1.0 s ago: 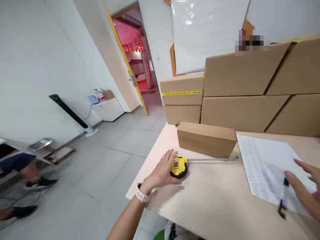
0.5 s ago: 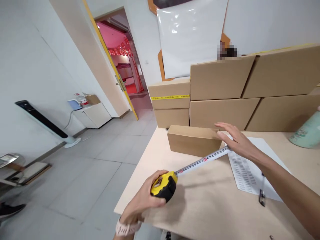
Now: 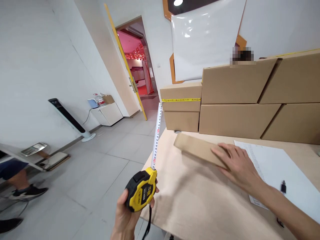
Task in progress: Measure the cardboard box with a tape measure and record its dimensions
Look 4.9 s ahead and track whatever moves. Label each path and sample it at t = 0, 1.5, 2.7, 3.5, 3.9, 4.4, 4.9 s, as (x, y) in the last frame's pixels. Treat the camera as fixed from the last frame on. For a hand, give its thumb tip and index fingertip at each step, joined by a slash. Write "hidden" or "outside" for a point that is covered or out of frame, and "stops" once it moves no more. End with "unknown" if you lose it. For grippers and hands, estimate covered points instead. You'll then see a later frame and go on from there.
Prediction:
yellow and black tape measure: (142, 190) (170, 157) (162, 158) stops
small cardboard box with shipping label: (202, 151) (210, 172) stops
left hand: (129, 188)/(146, 172) (166, 148)/(170, 156) (158, 148)/(162, 159) stops
right hand: (219, 162)/(213, 150) (240, 172)/(236, 166) (240, 173)/(237, 169) stops

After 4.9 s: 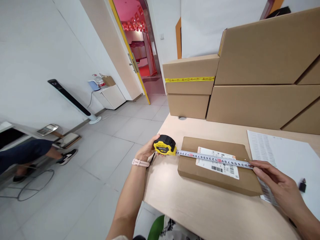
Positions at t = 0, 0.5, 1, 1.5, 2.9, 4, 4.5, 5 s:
yellow and black tape measure: (165, 145) (165, 145) (165, 145) (165, 145) (159, 216) (230, 236) outside outside
left hand: (161, 134)/(164, 149) (161, 134)/(164, 149) (161, 134)/(165, 149) (161, 134)/(165, 149) (136, 232)/(171, 177) outside/(225, 204) outside/(231, 206) outside/(226, 200)
right hand: (254, 169)/(249, 165) (254, 170)/(249, 165) (254, 169)/(249, 165) (254, 169)/(249, 165) (284, 187)/(274, 171) (219, 140)/(217, 144) (216, 140)/(217, 144) (216, 140)/(217, 143)

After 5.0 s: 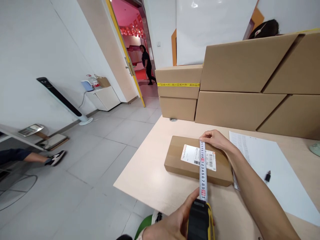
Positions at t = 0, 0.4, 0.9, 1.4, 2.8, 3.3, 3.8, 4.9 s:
yellow and black tape measure: (201, 220) (199, 220) (201, 220) (202, 219) hidden hidden (200, 214) (150, 156)
small cardboard box with shipping label: (198, 161) (198, 161) (198, 161) (198, 161) (198, 161) (198, 161) (198, 161) (199, 153)
right hand: (200, 139)/(201, 141) (200, 139)/(201, 141) (200, 139)/(200, 141) (200, 139)/(200, 141) (200, 139)/(200, 142) (200, 139)/(200, 142) (200, 138)/(200, 141) (226, 171)/(231, 149)

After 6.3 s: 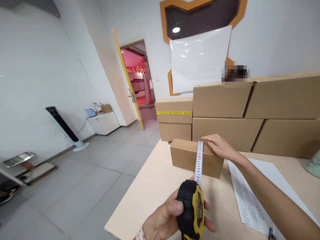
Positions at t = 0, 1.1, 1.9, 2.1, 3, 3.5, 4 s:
yellow and black tape measure: (190, 209) (193, 215) (193, 215) (193, 215) (193, 216) (194, 217) outside
left hand: (182, 207)/(197, 179) (183, 215)/(199, 190) (182, 216)/(198, 188) (183, 216)/(199, 187) (183, 217)/(198, 186) (184, 219)/(196, 183) outside/(194, 202)
right hand: (208, 141)/(201, 141) (206, 144)/(199, 148) (206, 144)/(198, 148) (206, 144)/(198, 148) (206, 144)/(199, 148) (206, 144)/(199, 148) (226, 150)/(220, 145)

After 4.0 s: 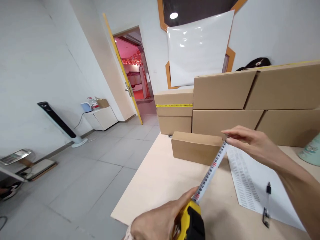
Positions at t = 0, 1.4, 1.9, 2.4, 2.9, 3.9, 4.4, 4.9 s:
yellow and black tape measure: (190, 222) (171, 178) stops
black and clear pen: (267, 204) (287, 184) (237, 145) (241, 162) outside (300, 200) (297, 201) (298, 201)
left hand: outside/(197, 189) (174, 176)/(175, 156) (177, 132)/(174, 129) (181, 161)/(177, 151) (215, 184)/(215, 183) outside/(265, 219) outside/(265, 208) outside/(266, 210)
right hand: (228, 140)/(222, 135) (282, 193)/(281, 183) (232, 142)/(227, 146) (243, 162)/(234, 155) outside/(305, 193) (261, 186)/(267, 194) (262, 190)/(273, 202) (262, 190)/(273, 202)

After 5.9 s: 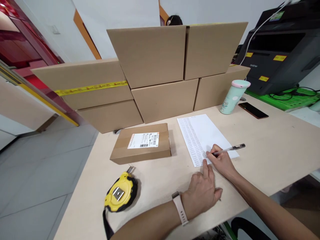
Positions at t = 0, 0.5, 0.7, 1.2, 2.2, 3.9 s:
black and clear pen: (226, 150) (227, 150) (227, 150) (227, 150) (227, 149) (206, 178)
left hand: (222, 190)/(210, 165) (222, 190)/(210, 165) (221, 190)/(210, 165) (222, 190)/(210, 165) (222, 190)/(210, 165) (136, 220)/(115, 187)
right hand: (207, 152)/(214, 156) (208, 151)/(215, 156) (208, 151)/(214, 156) (209, 151)/(215, 156) (209, 151)/(216, 156) (192, 158)/(189, 141)

